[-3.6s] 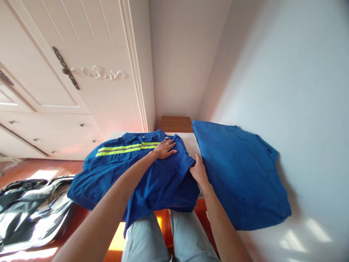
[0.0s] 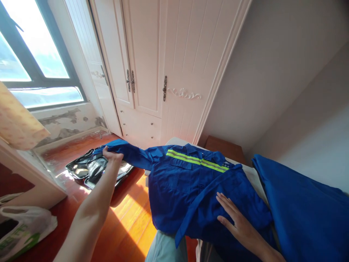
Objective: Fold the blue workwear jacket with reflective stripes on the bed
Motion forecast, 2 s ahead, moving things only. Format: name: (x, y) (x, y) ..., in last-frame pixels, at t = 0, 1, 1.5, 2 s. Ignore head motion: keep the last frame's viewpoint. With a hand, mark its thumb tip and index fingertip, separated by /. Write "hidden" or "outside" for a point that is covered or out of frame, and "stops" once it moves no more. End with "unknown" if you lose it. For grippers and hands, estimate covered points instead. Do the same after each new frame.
blue workwear jacket with reflective stripes: (194, 195) (205, 202) (201, 197) (198, 192)
right hand: (217, 216)/(214, 196) (259, 189)/(237, 176) (232, 184)/(227, 173) (164, 147)/(170, 150)

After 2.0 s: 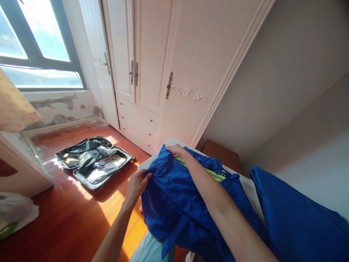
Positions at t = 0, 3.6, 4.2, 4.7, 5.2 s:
left hand: (152, 173)/(150, 172) (158, 171)/(151, 165) (155, 168)/(152, 167) (151, 167)/(152, 171) (150, 166)/(147, 164)

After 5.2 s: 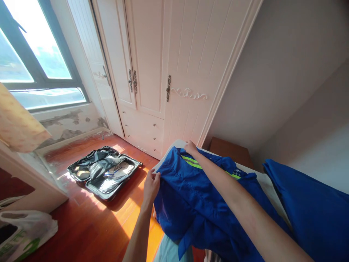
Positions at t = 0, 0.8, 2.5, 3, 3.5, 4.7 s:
blue workwear jacket with reflective stripes: (204, 200) (214, 205) (212, 209) (211, 206) (209, 207) (207, 209)
left hand: (159, 172)/(155, 169) (193, 187)/(193, 180) (189, 235)/(187, 227) (189, 234)/(183, 227) (199, 240)/(199, 236) unknown
right hand: (182, 144)/(184, 142) (259, 220)/(256, 207) outside/(240, 258) (259, 199)/(256, 189) (263, 204)/(266, 202) (287, 207)/(279, 202)

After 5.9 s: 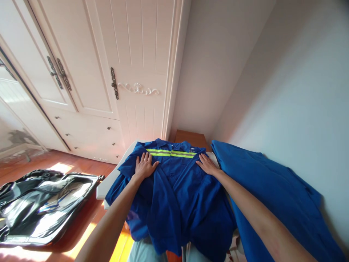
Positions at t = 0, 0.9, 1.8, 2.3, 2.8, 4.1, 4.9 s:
left hand: (158, 162)/(151, 155) (163, 183)/(164, 168) (142, 181)/(142, 181) (148, 170)/(145, 175) (153, 180)/(144, 181) (165, 204)/(156, 215) (150, 222)/(151, 227)
right hand: (196, 161)/(199, 155) (183, 188)/(179, 173) (161, 216)/(159, 193) (174, 213)/(172, 212) (178, 219)/(181, 199) (181, 223)/(178, 208) (181, 237)/(180, 210)

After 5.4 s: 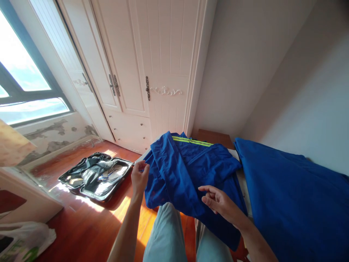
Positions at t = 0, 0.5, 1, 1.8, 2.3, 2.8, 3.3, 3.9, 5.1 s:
blue workwear jacket with reflective stripes: (191, 176) (190, 174) (184, 173) (185, 173) (185, 176) (188, 174) (189, 176) (192, 177) (185, 171)
left hand: (148, 164)/(145, 162) (150, 151)/(149, 148) (151, 148)/(152, 150) (148, 148)/(148, 147) (146, 146)/(147, 147) (173, 161)/(171, 152) (173, 175)/(171, 163) (169, 154)/(165, 146) (167, 136)/(167, 138)
right hand: (201, 196)/(197, 189) (191, 183)/(188, 179) (177, 141)/(175, 138) (175, 142)/(174, 139) (179, 157)/(175, 151) (187, 203)/(181, 185) (197, 215)/(185, 194) (180, 144)/(176, 140) (175, 136)/(176, 136)

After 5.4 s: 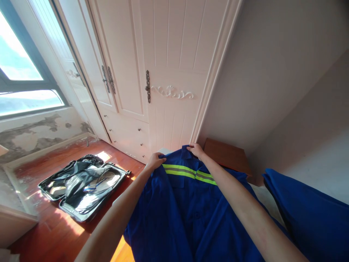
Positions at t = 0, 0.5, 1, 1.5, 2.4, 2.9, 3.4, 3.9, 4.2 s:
blue workwear jacket with reflective stripes: (191, 215) (190, 217) (192, 222) (193, 222) (191, 227) (189, 223) (190, 229) (202, 241) (197, 240)
left hand: (164, 159)/(165, 156) (163, 159)/(166, 157) (165, 161)/(165, 154) (190, 168)/(187, 156) (191, 169)/(185, 159) (190, 169)/(183, 157) (192, 169)/(184, 157) (185, 174)/(183, 161) (174, 206)/(170, 184)
right hand: (184, 148)/(186, 150) (177, 160)/(178, 152) (181, 164)/(184, 154) (214, 176)/(217, 168) (214, 177)/(219, 174) (191, 168)/(191, 160) (194, 169)/(196, 160) (213, 212)/(212, 195) (213, 207)/(212, 191)

